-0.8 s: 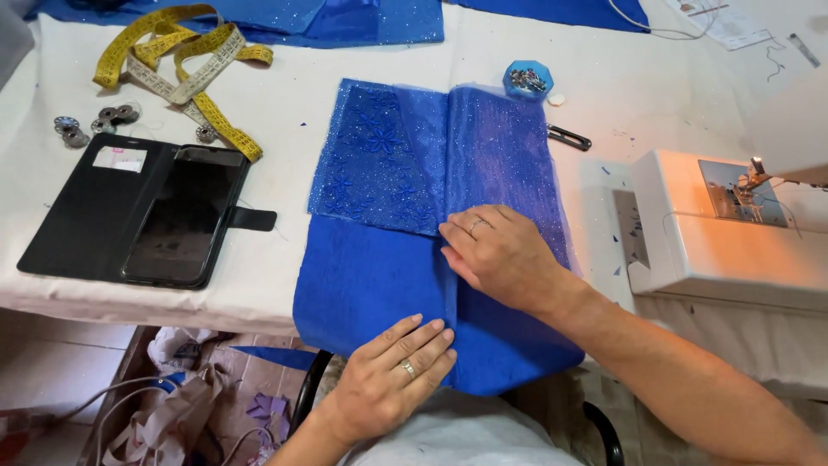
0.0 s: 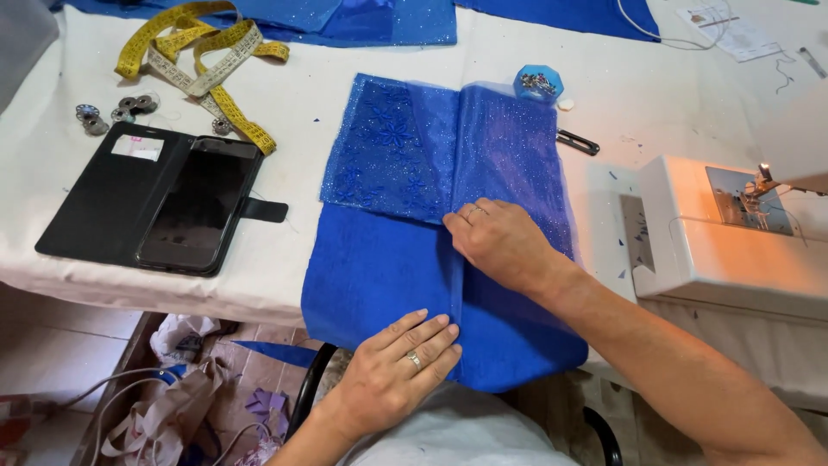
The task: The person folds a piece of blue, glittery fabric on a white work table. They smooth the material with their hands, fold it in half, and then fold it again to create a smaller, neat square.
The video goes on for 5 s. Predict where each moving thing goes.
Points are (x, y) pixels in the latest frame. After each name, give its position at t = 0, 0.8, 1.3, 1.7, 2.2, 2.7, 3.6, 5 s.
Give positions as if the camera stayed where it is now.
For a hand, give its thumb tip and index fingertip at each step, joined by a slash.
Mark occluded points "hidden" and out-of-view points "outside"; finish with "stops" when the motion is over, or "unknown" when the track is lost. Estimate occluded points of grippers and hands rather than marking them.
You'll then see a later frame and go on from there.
blue glittery layered fabric piece: (448, 233) (440, 266) (439, 253) (444, 224) (451, 207) outside (446, 186) (437, 234)
left hand: (454, 354)/(459, 352) (433, 364)/(435, 360) (344, 320)/(343, 292) (361, 197)/(354, 195) (368, 171)/(365, 158) unknown
right hand: (457, 223)/(458, 230) (455, 354)/(453, 347) (471, 334)/(462, 323) (479, 229)/(468, 227) (497, 190)/(488, 178) outside (453, 263)/(453, 249) (464, 379)/(456, 369)

